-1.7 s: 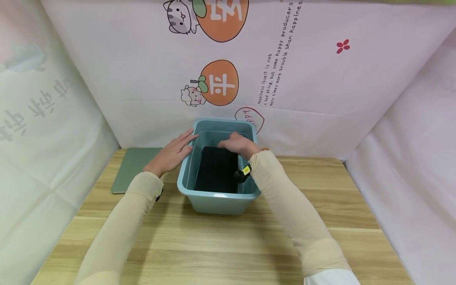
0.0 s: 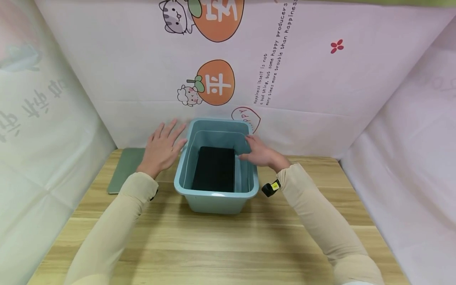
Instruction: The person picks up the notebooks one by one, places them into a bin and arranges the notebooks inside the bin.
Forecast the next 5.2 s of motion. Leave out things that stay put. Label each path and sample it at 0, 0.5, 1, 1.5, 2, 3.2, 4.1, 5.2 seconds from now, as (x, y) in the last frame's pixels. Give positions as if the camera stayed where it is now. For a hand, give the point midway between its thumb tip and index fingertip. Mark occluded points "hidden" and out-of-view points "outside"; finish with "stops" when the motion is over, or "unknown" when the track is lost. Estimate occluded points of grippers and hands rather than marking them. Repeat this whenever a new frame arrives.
left hand: (191, 132) (184, 135) (177, 139) (167, 146) (150, 148) (139, 164) (127, 173) (128, 177)
right hand: (246, 146) (250, 153) stops

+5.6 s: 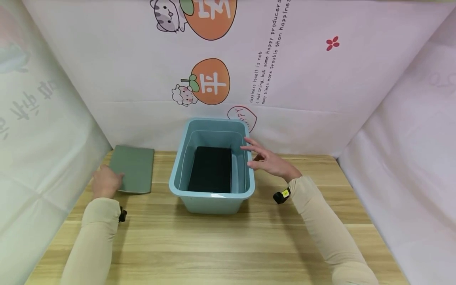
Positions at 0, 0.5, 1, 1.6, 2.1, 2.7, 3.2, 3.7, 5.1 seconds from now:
green notebook: (131, 169) (132, 166) (134, 165) (131, 156) (127, 145) (131, 137) (140, 128) (154, 125) (192, 121)
left hand: (118, 173) (119, 165) (120, 162) (114, 154) (109, 146) (110, 138) (118, 130) (134, 122) (175, 111)

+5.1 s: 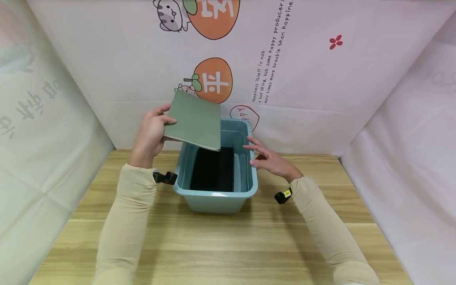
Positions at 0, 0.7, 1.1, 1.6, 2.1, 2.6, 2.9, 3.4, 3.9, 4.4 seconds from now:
green notebook: (195, 120) (208, 124) (211, 132) (216, 137) (221, 146) (220, 150) (218, 153) (218, 155) (215, 156) (214, 158)
left hand: (178, 111) (193, 113) (198, 119) (206, 125) (209, 133) (208, 131) (208, 133) (208, 135) (208, 136) (207, 142)

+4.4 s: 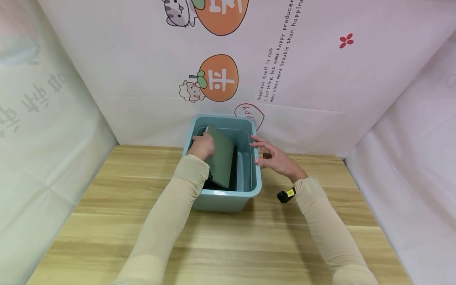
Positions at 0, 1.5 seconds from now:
green notebook: (218, 157) (217, 167)
left hand: (211, 140) (207, 114)

